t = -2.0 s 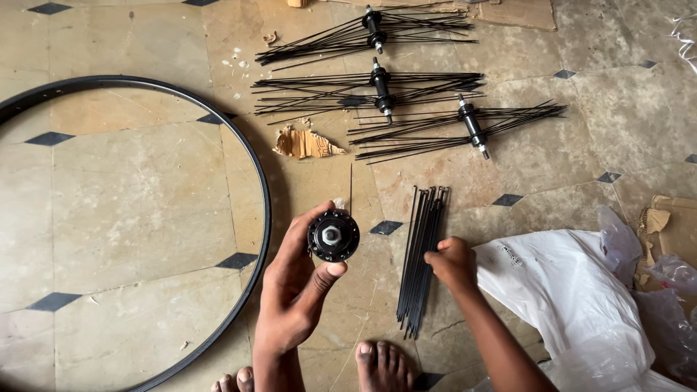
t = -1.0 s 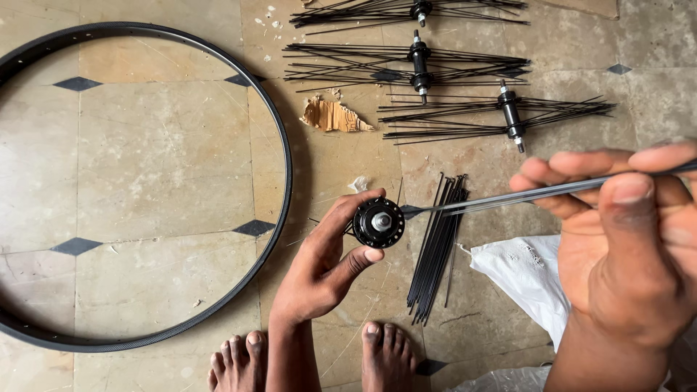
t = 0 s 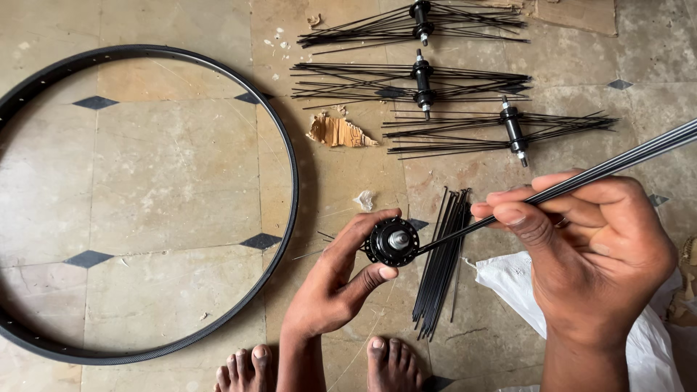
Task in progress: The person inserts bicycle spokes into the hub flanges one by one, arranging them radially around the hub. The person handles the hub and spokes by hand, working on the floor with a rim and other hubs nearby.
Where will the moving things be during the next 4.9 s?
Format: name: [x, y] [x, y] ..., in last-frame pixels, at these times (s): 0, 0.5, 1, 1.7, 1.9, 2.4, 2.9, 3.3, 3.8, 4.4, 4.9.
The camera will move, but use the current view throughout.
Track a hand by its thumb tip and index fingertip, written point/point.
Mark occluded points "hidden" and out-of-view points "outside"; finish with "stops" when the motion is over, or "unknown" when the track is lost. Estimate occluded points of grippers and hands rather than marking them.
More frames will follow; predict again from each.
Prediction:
black bicycle hub: [393, 242] [397, 241] [394, 252] [395, 256] [394, 255] [395, 251] [373, 225] [378, 226] [377, 224] stops
bunch of black spokes: [550, 194] [543, 194] [583, 209] [589, 210] [578, 207] [455, 251] [534, 210] [504, 190] [543, 189] [526, 202] [470, 203]
left hand: [398, 273]/[395, 216] [404, 272]/[401, 216] [396, 285]/[401, 225] [396, 290]/[400, 230] [396, 285]/[399, 227] [397, 282]/[402, 227] [384, 258]/[368, 200] [390, 262]/[374, 202] [389, 257]/[371, 200] [390, 249]/[369, 196] [394, 250]/[369, 194]
right hand: [517, 193]/[546, 181] [466, 226]/[478, 213] [591, 202]/[595, 192] [619, 202]/[614, 193] [571, 208]/[577, 191] [481, 229]/[467, 218] [511, 214]/[509, 206] [461, 209]/[467, 198] [525, 186]/[534, 182] [489, 204]/[505, 193] [438, 217]/[440, 209]

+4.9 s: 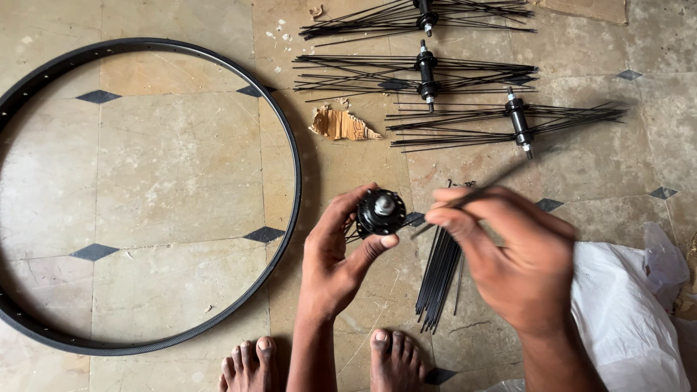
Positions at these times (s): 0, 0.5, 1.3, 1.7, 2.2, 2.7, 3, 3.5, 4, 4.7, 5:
black bicycle hub: [381, 212] [386, 220] [387, 223] [387, 221] [391, 224] [381, 215] [387, 217] [391, 218] [392, 216] [401, 222] [408, 244]
bunch of black spokes: [474, 195] [520, 186] [526, 204] [516, 205] [463, 194] [517, 226] [520, 214] [516, 206] [520, 205] hidden hidden
left hand: [397, 243]/[372, 187] [396, 255]/[380, 194] [397, 257]/[382, 196] [397, 257]/[382, 196] [399, 258]/[385, 199] [398, 245]/[372, 189] [405, 250]/[380, 192] [407, 252]/[383, 195] [409, 250]/[384, 193] [429, 247]/[400, 188] [433, 285]/[421, 198]
right hand: [441, 209]/[444, 201] [482, 196]/[490, 179] [458, 213]/[478, 191] [455, 214]/[466, 198] [432, 227]/[430, 212] [471, 222]/[474, 209] [451, 224]/[461, 211] [439, 226]/[448, 205] [448, 221]/[456, 207] [404, 223]/[410, 188] [431, 247]/[422, 226]

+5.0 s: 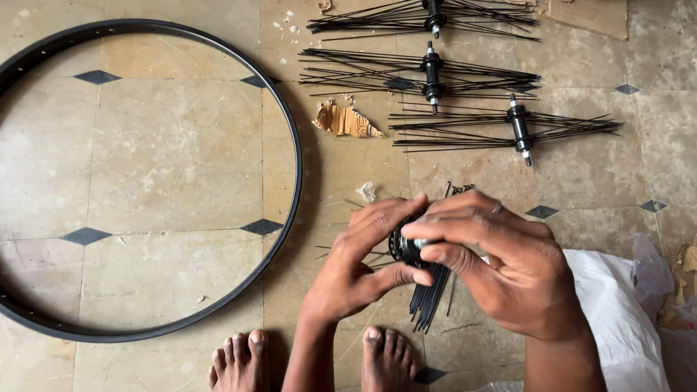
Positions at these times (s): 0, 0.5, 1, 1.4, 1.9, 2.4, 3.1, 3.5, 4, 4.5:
black bicycle hub: [409, 243] [385, 225] [378, 223] [375, 225] [374, 211] [374, 214] [392, 215] [385, 212] [384, 211] [400, 217]
few black spokes: hidden hidden [465, 236] [475, 235] [566, 231] [567, 241] [549, 239] [534, 240] [444, 239] hidden
left hand: [431, 285]/[423, 199] [410, 269]/[381, 188] [404, 273]/[374, 180] [399, 277]/[372, 182] [404, 258]/[367, 174] [404, 262]/[369, 176] [423, 258]/[387, 175] [418, 252]/[381, 176] [414, 250]/[378, 176] [435, 256]/[391, 185]
right hand: [432, 247]/[426, 226] [452, 248]/[468, 244] [448, 244]/[469, 235] [471, 227]/[472, 232] [618, 236]/[601, 236] [590, 249]/[579, 244] [500, 227]/[512, 221] [489, 229]/[494, 219] [426, 243]/[425, 218] [417, 217]/[420, 194]

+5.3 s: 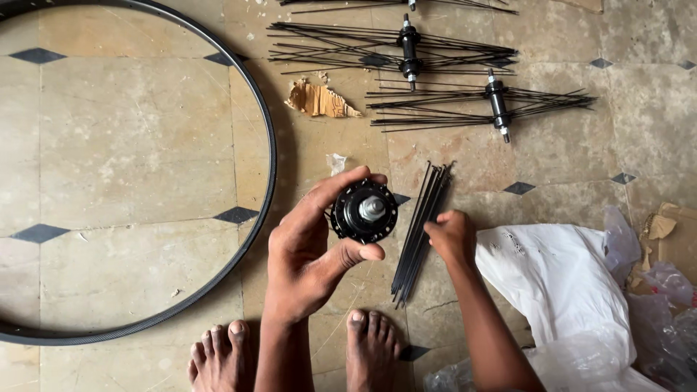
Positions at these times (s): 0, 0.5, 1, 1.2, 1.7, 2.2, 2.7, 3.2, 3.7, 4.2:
bunch of black spokes: [429, 234] [512, 178] [556, 186] [562, 191] [555, 186] [562, 212] [536, 204] [515, 194] [560, 228] [567, 219]
left hand: [385, 254]/[360, 169] [371, 254]/[355, 170] [387, 258]/[367, 173] [387, 256]/[369, 172] [392, 258]/[372, 172] [389, 241]/[363, 167] [394, 243]/[367, 170] [390, 242]/[363, 169] [402, 234]/[368, 166] [405, 234]/[373, 173]
right hand: [426, 227]/[438, 224] [514, 174]/[511, 177] [620, 182]/[610, 177] [620, 176]/[609, 175] [588, 175]/[584, 175] [544, 201]/[528, 199] [540, 194]/[539, 190] [477, 205]/[473, 197] [613, 218]/[603, 222] [578, 205]/[580, 199]

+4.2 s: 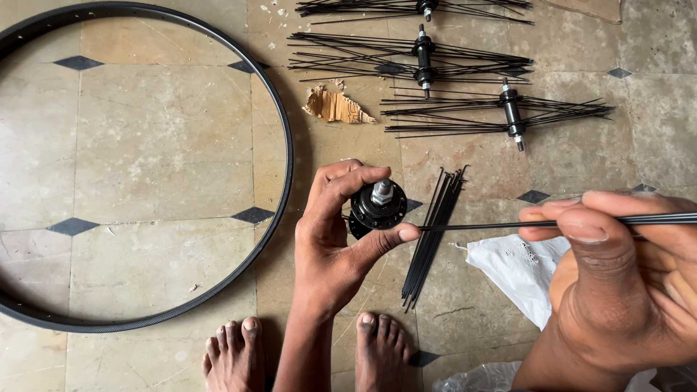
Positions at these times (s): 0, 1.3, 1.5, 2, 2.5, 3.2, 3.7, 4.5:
black bicycle hub: [378, 205] [377, 206] [375, 207] [364, 205] [355, 204] [362, 202] [373, 200] [382, 205]
bunch of black spokes: [577, 222] [544, 196] [506, 175] [538, 174] [429, 188] [417, 237] [423, 239] [438, 240]
left hand: [415, 236]/[385, 175] [412, 241]/[385, 176] [408, 244]/[383, 175] [394, 245]/[372, 173] [385, 244]/[355, 157] [389, 238]/[365, 163] [403, 238]/[379, 167] [410, 241]/[390, 171]
right hand: [589, 208]/[591, 203] [499, 195]/[515, 174] [457, 194]/[472, 180] [516, 176]/[512, 168] [430, 210]/[422, 215] [394, 245]/[387, 231] [408, 238]/[404, 224] [408, 253]/[400, 238]

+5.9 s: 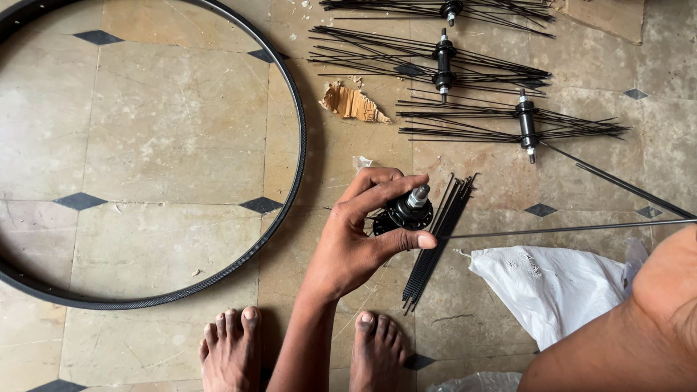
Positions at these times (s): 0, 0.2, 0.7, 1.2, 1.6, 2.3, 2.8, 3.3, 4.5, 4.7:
black bicycle hub: [407, 211] [406, 210] [408, 211] [399, 213] [397, 208] [403, 131] [367, 112] [375, 213] [364, 212] [366, 212]
left hand: [433, 250]/[424, 181] [432, 249]/[424, 180] [433, 250]/[424, 181] [429, 253]/[418, 175] [419, 246]/[405, 172] [459, 188]/[539, 149] [409, 191]/[383, 73] [438, 235]/[425, 147] [337, 231]/[336, 202] [342, 226]/[344, 207]
right hand: [682, 256]/outside [677, 255]/outside [640, 245]/outside [465, 205]/[482, 190] [453, 234]/[470, 220] [354, 201]/[354, 161] [392, 205]/[396, 188] [501, 291]/[491, 228] [504, 186]/[499, 173] [508, 195]/[505, 183]

